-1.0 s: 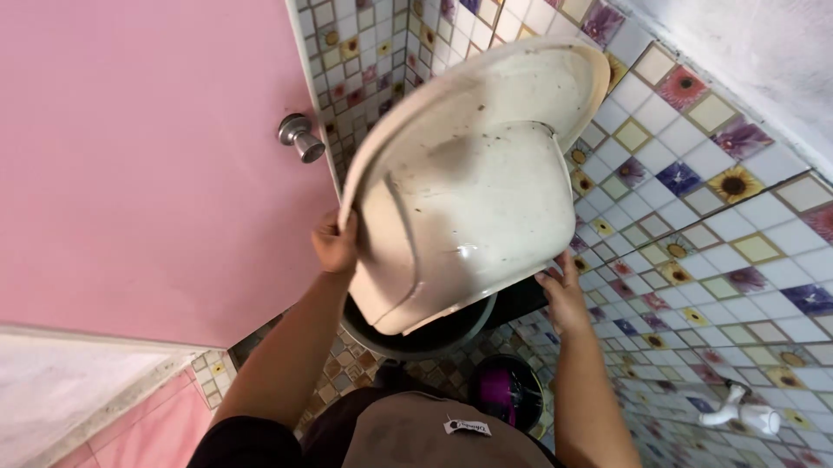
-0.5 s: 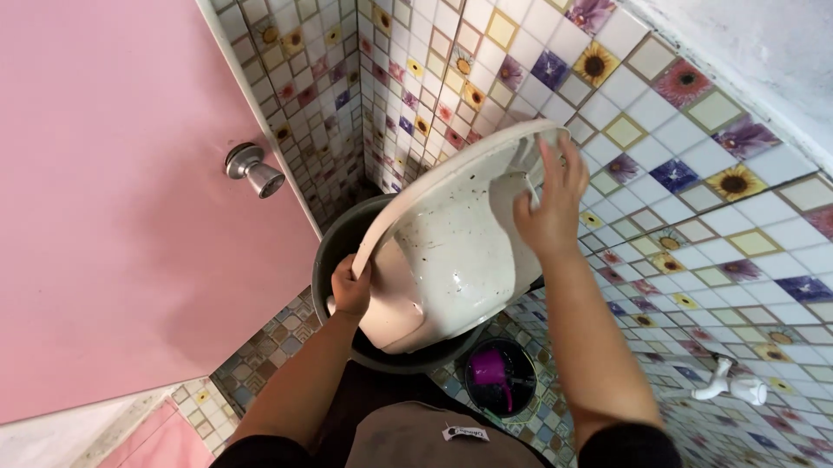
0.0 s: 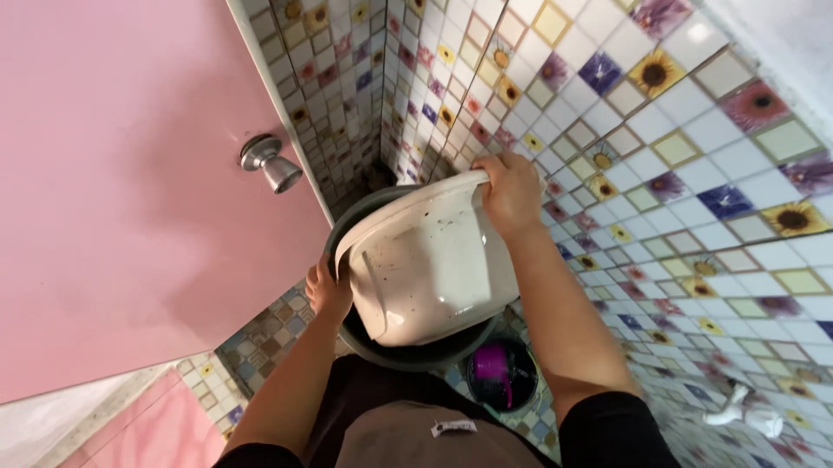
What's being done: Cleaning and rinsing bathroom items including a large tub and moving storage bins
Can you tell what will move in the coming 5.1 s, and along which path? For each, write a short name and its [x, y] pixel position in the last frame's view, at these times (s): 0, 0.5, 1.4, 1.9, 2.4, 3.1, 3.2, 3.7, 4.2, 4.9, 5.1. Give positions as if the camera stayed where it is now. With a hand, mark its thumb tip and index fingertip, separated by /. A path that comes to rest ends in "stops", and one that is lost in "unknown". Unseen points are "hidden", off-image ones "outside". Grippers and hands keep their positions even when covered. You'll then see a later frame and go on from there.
large cream plastic tub: [423, 260] [436, 248] [354, 195] stops
black bucket with yellow handle: [501, 376] [501, 376] [501, 376] [501, 376] [501, 376] [501, 376] [524, 357] [512, 357] [489, 367] [488, 402] [477, 406]
magenta water dipper: [491, 364] [491, 364] [491, 364] [491, 364] [491, 364] [491, 364] [515, 349] [500, 349] [492, 375] stops
left hand: [344, 262]/[327, 256] [375, 238]/[382, 215] [543, 369]/[564, 342] [527, 382]/[523, 353] [490, 357]/[479, 337] [469, 334]/[453, 323] [467, 335]/[453, 323] [463, 341]/[455, 338] [478, 358]/[471, 353] stops
right hand: [489, 177]/[476, 170] [503, 185]/[498, 160] [570, 419]/[588, 425] [538, 448]/[550, 453] [495, 412]/[495, 418] [493, 374]/[499, 366] [493, 373]/[498, 365] [465, 369]/[462, 367] [469, 377]/[468, 368] [502, 421]/[502, 418] [493, 413]/[486, 414]

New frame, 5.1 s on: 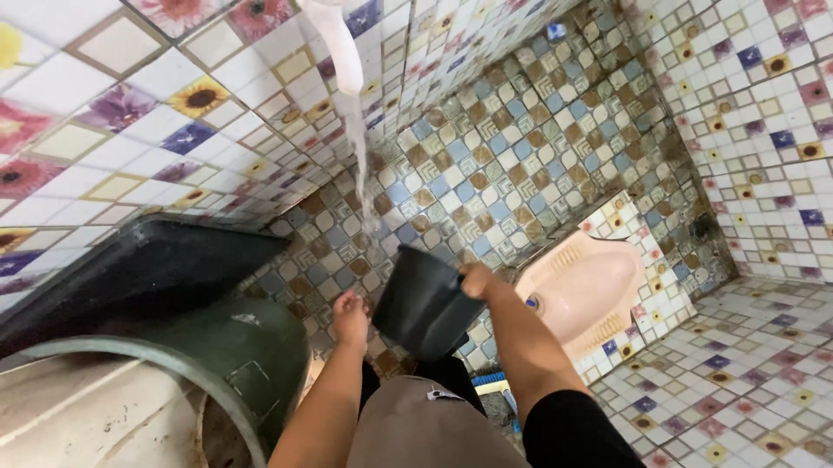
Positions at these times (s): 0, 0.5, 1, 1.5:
black bucket with yellow handle: [427, 303] [388, 291] [359, 250] [366, 262]
magenta water dipper: [369, 298] [368, 302] [359, 261] [368, 272]
left hand: [360, 296]/[354, 293] [362, 319]/[341, 324] [346, 289]/[337, 290] [388, 319]/[380, 318]
right hand: [456, 270]/[461, 273] [410, 330]/[399, 327] [377, 302]/[370, 287] [389, 311]/[390, 302]

